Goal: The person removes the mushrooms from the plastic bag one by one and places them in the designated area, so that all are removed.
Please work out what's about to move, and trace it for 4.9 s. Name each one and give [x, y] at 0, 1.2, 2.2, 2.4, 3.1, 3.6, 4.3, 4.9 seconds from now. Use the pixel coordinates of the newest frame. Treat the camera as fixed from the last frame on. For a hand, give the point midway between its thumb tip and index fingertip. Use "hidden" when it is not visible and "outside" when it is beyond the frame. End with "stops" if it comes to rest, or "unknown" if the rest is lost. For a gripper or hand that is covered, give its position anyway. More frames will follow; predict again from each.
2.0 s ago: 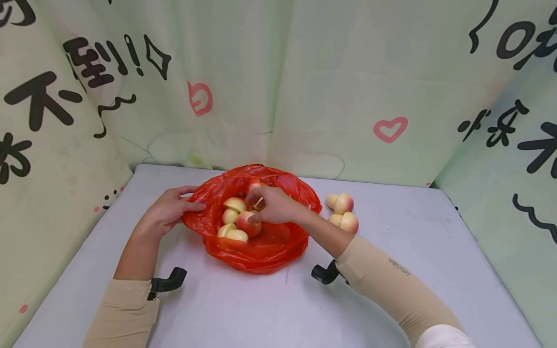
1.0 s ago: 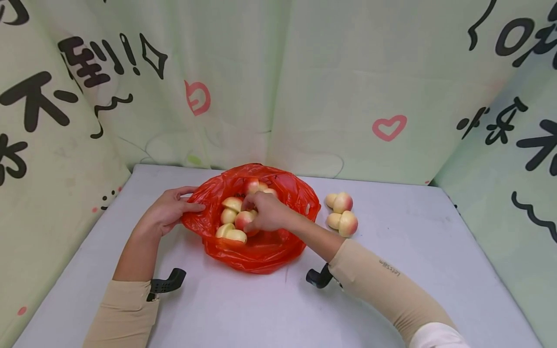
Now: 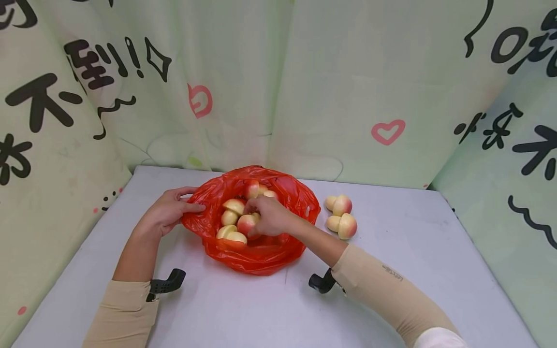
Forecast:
cream mushroom with pink cap: [249, 224] [255, 225] [269, 220] [273, 219] [303, 214] [316, 217] [332, 229] [340, 242]
right hand: [254, 224] [260, 224] [274, 219] [278, 218] [306, 213] [320, 217] [336, 228] [344, 240]

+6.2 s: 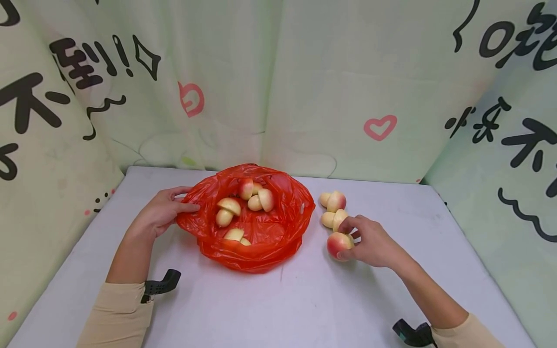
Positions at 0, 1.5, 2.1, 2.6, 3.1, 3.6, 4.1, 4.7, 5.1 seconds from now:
right hand: [342, 244] [343, 240] [346, 236] [347, 234] [342, 221] [325, 215] [307, 209] [289, 206] [277, 210]

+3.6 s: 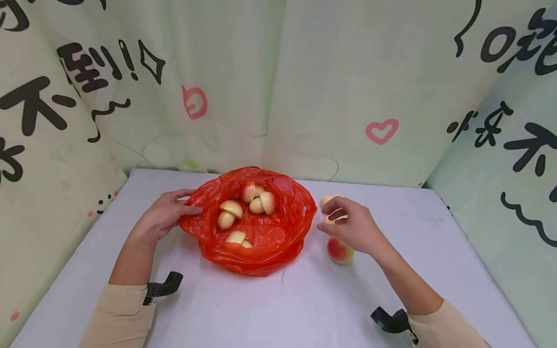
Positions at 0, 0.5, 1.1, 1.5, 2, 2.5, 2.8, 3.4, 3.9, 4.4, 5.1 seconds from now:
right hand: [327, 218] [309, 212] [291, 209] [279, 213] [265, 221] [252, 234] [247, 238] [244, 242] [243, 243] [245, 241] [249, 234]

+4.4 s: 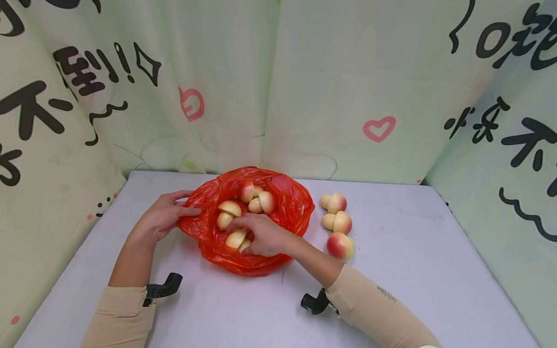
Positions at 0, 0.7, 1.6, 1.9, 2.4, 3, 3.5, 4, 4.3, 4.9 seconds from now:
cream mushroom with pink cap: [238, 241] [243, 234] [253, 224] [260, 219] [274, 213] [298, 202] [320, 195] [339, 192] [351, 192] [365, 203]
right hand: [244, 241] [248, 234] [258, 221] [266, 217] [280, 210] [302, 200] [325, 193] [343, 189] [355, 189] [369, 199]

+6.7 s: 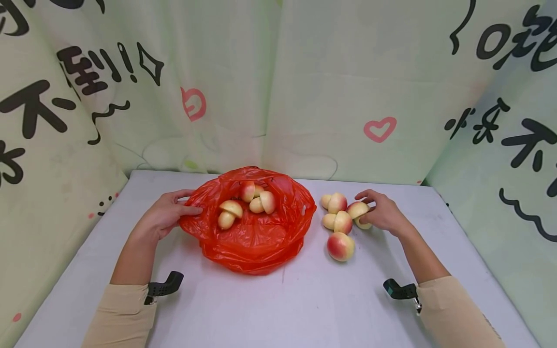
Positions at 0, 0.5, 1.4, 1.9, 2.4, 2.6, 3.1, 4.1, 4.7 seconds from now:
right hand: [362, 208] [363, 207] [362, 200] [357, 192] [348, 186] [343, 184] [330, 180] [292, 180] [282, 185]

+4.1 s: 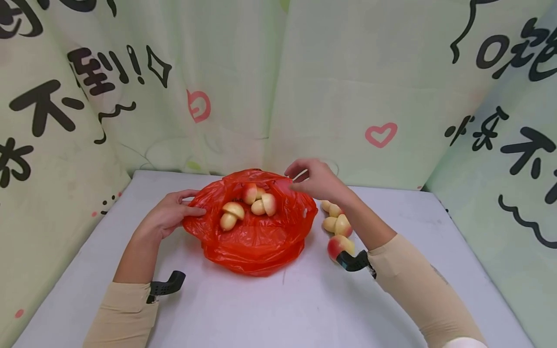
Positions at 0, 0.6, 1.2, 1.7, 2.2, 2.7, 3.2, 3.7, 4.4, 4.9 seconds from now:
cream mushroom with pink cap: [265, 205] [265, 205] [265, 205] [265, 205] [263, 207] [262, 212] [261, 212] [261, 214] [275, 212] [286, 213]
right hand: [295, 183] [284, 187] [271, 189] [267, 197] [265, 205] [264, 213] [262, 214] [265, 216] [278, 215] [290, 215]

